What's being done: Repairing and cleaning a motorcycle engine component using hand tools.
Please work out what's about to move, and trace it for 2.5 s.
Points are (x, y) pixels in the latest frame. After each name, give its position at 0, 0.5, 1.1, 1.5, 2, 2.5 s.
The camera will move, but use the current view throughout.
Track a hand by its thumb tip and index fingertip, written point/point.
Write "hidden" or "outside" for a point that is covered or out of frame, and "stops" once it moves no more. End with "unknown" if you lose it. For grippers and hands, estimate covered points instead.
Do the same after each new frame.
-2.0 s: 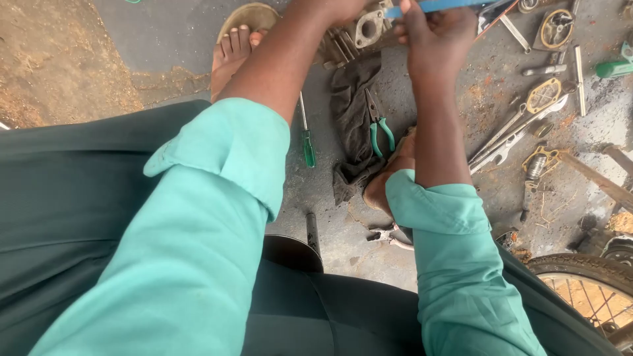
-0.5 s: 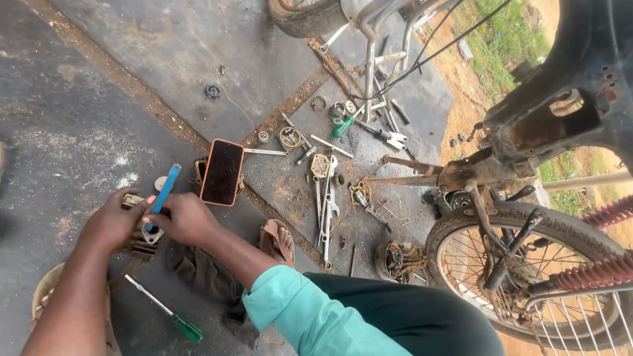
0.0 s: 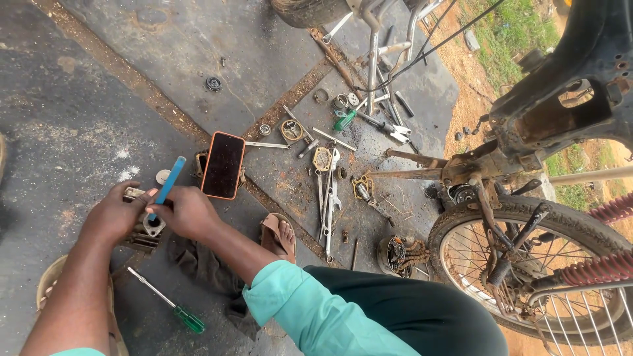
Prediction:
blue hacksaw blade: (167, 187) (161, 188) (153, 198) (140, 207) (150, 196) (183, 178)
finned metal cylinder head: (143, 220) (143, 218) (139, 223) (135, 221) (140, 207) (166, 202)
left hand: (153, 193)/(134, 184) (155, 191)/(135, 182) (152, 192)/(133, 183) (148, 194)/(132, 182) (156, 182)/(143, 168) (177, 170)/(156, 170)
right hand: (145, 213)/(148, 204) (149, 208)/(153, 200) (143, 219)/(145, 208) (142, 224)/(143, 212) (157, 205)/(157, 200) (163, 198)/(164, 191)

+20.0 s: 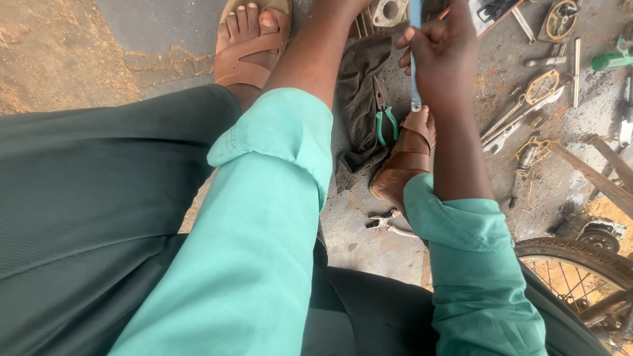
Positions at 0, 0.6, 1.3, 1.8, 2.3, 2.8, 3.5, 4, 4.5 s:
blue hacksaw blade: (415, 44) (374, 11) (378, 10) (413, 15) (421, 11) (426, 11) (432, 12) hidden hidden
finned metal cylinder head: (383, 13) (391, 4) (371, 11) (380, 6) (389, 1) outside (393, 5) (408, 2) (401, 8)
right hand: (410, 29)/outside (396, 20)/outside (387, 21)/outside (414, 21)/outside (429, 27)/outside (412, 34)/outside (426, 37)/(428, 8) (426, 39)/outside (416, 43)/(416, 7)

